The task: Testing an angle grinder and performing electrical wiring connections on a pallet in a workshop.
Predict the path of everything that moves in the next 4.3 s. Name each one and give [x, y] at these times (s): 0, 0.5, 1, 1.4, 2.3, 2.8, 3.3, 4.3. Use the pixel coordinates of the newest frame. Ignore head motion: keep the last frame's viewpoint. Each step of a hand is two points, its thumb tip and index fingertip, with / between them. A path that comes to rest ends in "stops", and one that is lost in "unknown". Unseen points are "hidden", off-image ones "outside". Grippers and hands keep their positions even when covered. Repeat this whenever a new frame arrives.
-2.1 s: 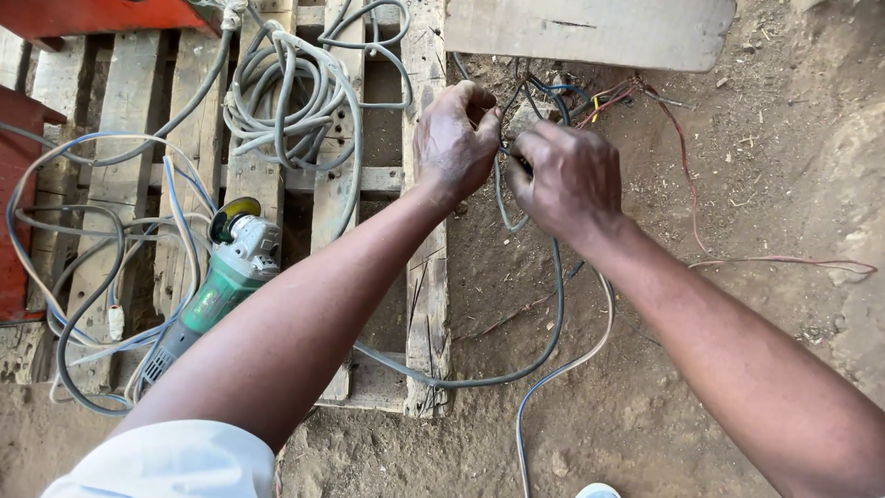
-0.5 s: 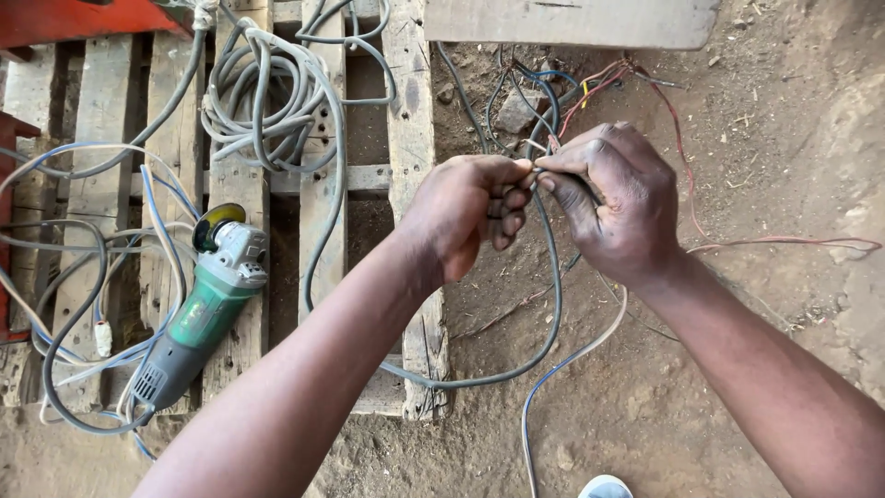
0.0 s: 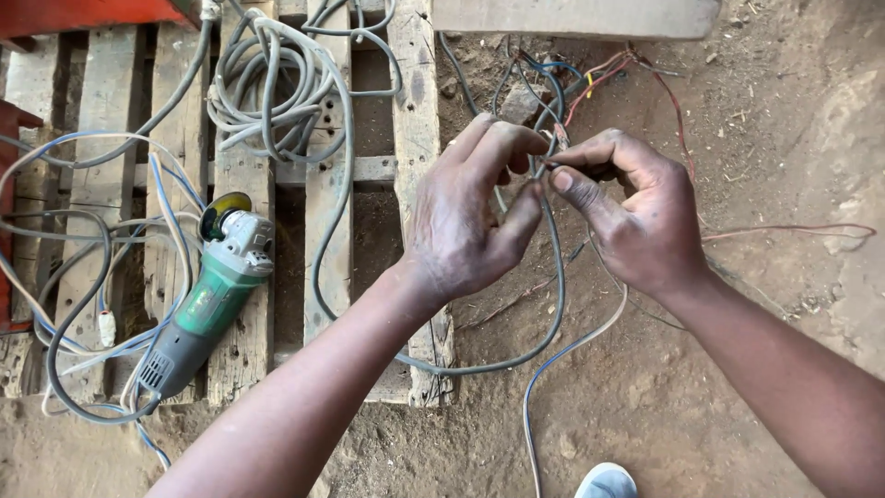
short grey cable with blue core: [542, 166] [550, 204] [527, 214] [531, 214] [540, 204] [555, 200] [571, 204] [591, 232]
left hand: [531, 175]/[547, 147] [546, 206]/[538, 202] [524, 219]/[520, 225] [522, 211]/[532, 218] [527, 197]/[529, 217] [539, 198]/[547, 205] [561, 213]/[560, 222] [586, 248]/[587, 249]
right hand: [559, 170]/[553, 164] [558, 213]/[547, 198] [539, 219]/[542, 221] [541, 218]/[540, 214] [549, 213]/[553, 203] [573, 197]/[565, 193] [585, 200]/[579, 190] [606, 238]/[594, 233]

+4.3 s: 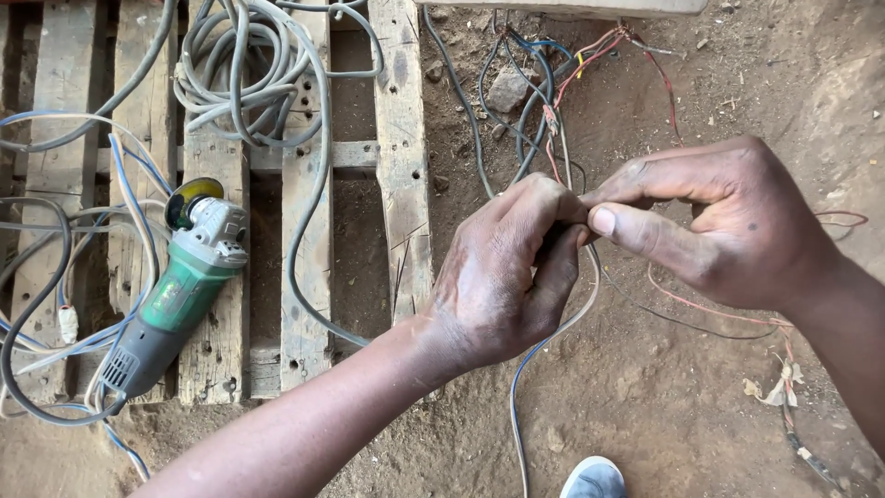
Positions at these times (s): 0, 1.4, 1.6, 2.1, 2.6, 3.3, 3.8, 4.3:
short grey cable with blue core: [584, 214] [571, 222] [574, 226] [581, 234] [581, 228] [574, 216] [570, 206] [580, 226]
left hand: [579, 231]/[580, 232] [568, 246]/[556, 243] [567, 250]/[555, 249] [572, 252]/[561, 257] [568, 236]/[567, 238] [567, 215]/[562, 226] [561, 205]/[560, 217] [579, 235]/[565, 235]
right hand: [599, 222]/[586, 216] [582, 230]/[576, 211] [583, 230]/[575, 223] [588, 220]/[577, 225] [605, 227]/[581, 220] [581, 219]/[584, 204] [598, 212]/[587, 203] [591, 230]/[603, 216]

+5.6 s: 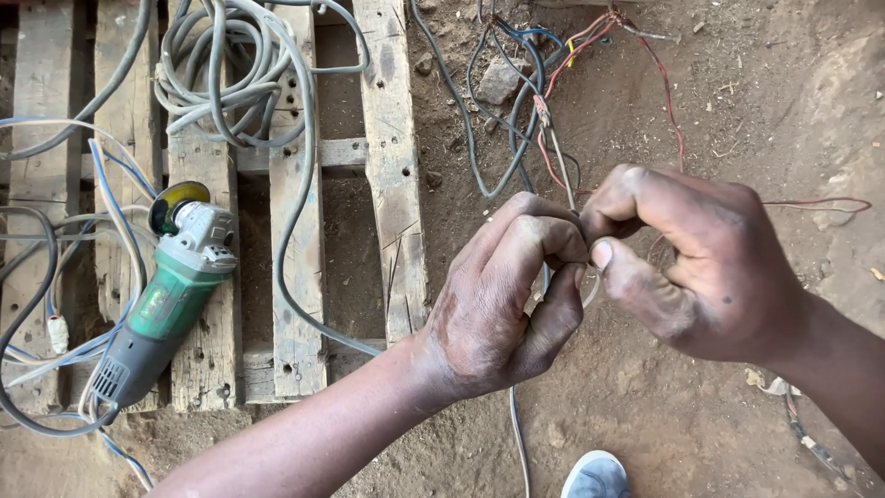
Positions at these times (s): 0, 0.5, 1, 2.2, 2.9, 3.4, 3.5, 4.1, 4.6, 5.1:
short grey cable with blue core: [582, 228] [595, 238] [591, 232] [592, 208] [594, 223] [581, 216] [586, 216] [587, 222] [600, 241] [598, 247]
left hand: [576, 268]/[574, 261] [584, 282]/[587, 267] [567, 273]/[571, 260] [592, 237]/[587, 244] [613, 253]/[586, 270] [593, 251]/[572, 267] [595, 250]/[577, 269] [584, 253]/[570, 263] [599, 269]/[594, 280] [601, 277]/[587, 283]
right hand: [608, 246]/[605, 246] [627, 231]/[608, 231] [595, 261]/[590, 241] [623, 217]/[615, 198] [618, 230]/[622, 231] [613, 223]/[614, 229] [618, 221]/[615, 233] [620, 233]/[612, 231] [624, 246]/[620, 245] [613, 239]/[610, 242]

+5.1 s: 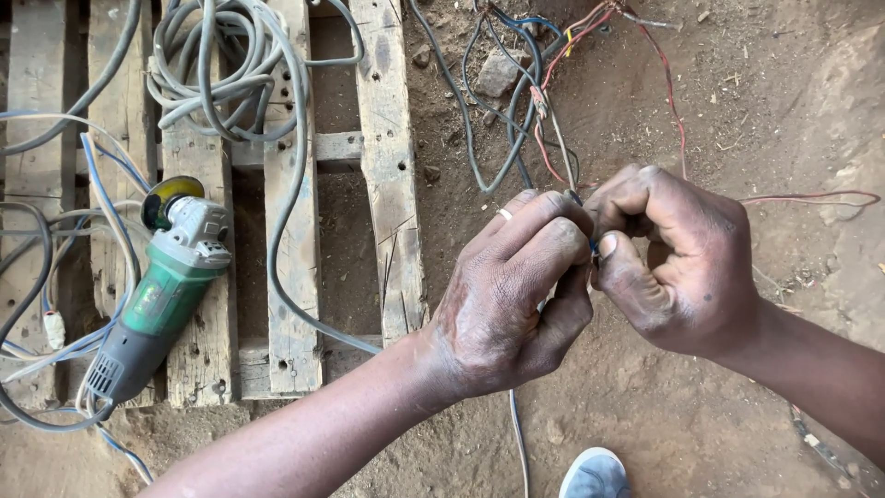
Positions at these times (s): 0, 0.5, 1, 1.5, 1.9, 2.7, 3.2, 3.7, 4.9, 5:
short grey cable with blue core: [592, 242] [588, 238] [579, 213] [593, 236] [583, 236] [587, 234] [608, 237] [619, 260] [600, 213] [601, 213]
blue and white twin wire: [516, 419] [516, 419] [516, 419] [516, 419] [516, 419] [516, 419] [516, 419] [516, 419] [611, 335] [611, 330]
left hand: [593, 273]/[579, 279] [580, 261]/[573, 264] [565, 268]/[571, 256] [582, 273]/[599, 275] [584, 272]/[585, 270] [585, 263]/[579, 268] [613, 282]/[603, 288] [623, 288]/[608, 304] [564, 212]/[567, 210] [566, 217]/[568, 211]
right hand: [608, 233]/[605, 237] [612, 240]/[601, 231] [595, 250]/[596, 229] [593, 239]/[592, 253] [585, 233]/[589, 243] [621, 252]/[616, 244] [646, 264]/[644, 261] [651, 261]/[640, 263] [640, 213]/[621, 222] [640, 209]/[617, 227]

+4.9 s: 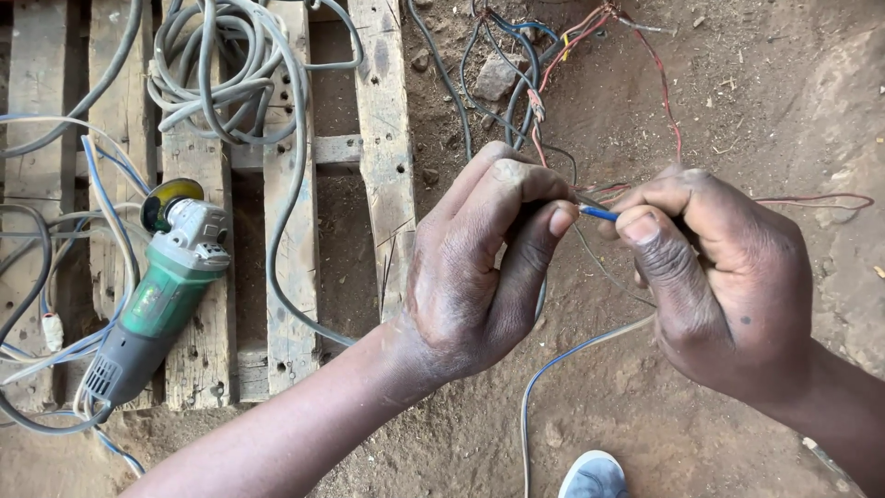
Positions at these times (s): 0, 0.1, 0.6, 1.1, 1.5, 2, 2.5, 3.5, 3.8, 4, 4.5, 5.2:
short grey cable with blue core: [597, 213] [598, 213] [594, 207] [603, 208] [606, 209] [606, 204] [601, 218] [580, 219] [577, 219] [572, 216] [553, 213] [579, 240]
blue and white twin wire: [608, 333] [608, 329] [604, 319] [615, 328] [613, 323] [600, 314] [514, 436] stops
left hand: [561, 211]/[565, 209] [564, 216]/[566, 210] [568, 207]/[577, 222] [573, 212]/[567, 218] [586, 213]/[581, 224] [585, 208]/[583, 224] [580, 205]/[578, 212] [573, 220]/[575, 217] [581, 220]/[576, 217] [594, 224]/[587, 210] [576, 220]/[568, 217] [588, 259]/[569, 250]
right hand: [636, 213]/[618, 222] [637, 209]/[614, 227] [622, 200]/[600, 226] [635, 198]/[617, 234] [623, 199]/[611, 235] [626, 207]/[635, 202] [583, 227]/[606, 211] [608, 215]/[597, 210] [614, 217]/[595, 225] [617, 218]/[601, 223] [614, 231]/[605, 220] [601, 251]/[598, 239]

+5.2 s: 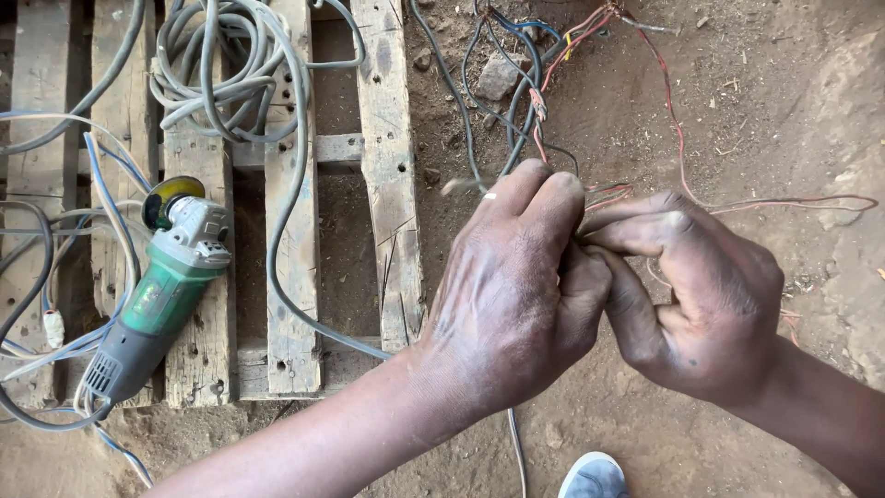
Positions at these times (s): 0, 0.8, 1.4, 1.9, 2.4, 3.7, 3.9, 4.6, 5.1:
short grey cable with blue core: [577, 238] [585, 228] [609, 226] [590, 224] [598, 222] [565, 222] [567, 203] [536, 220] [538, 185]
left hand: [586, 257]/[566, 248] [575, 283]/[572, 273] [579, 233]/[581, 260] [596, 233]/[598, 223] [596, 231]/[596, 233] [567, 179]/[556, 192] [560, 168]/[550, 187] [524, 165]/[509, 192] [522, 157]/[493, 182]
right hand: [599, 250]/[597, 237] [601, 287]/[615, 264] [660, 220]/[662, 232] [654, 216]/[638, 216] [649, 236]/[632, 205] [564, 229]/[566, 218] [576, 219]/[571, 208] [545, 241]/[541, 238] [556, 197]/[553, 192]

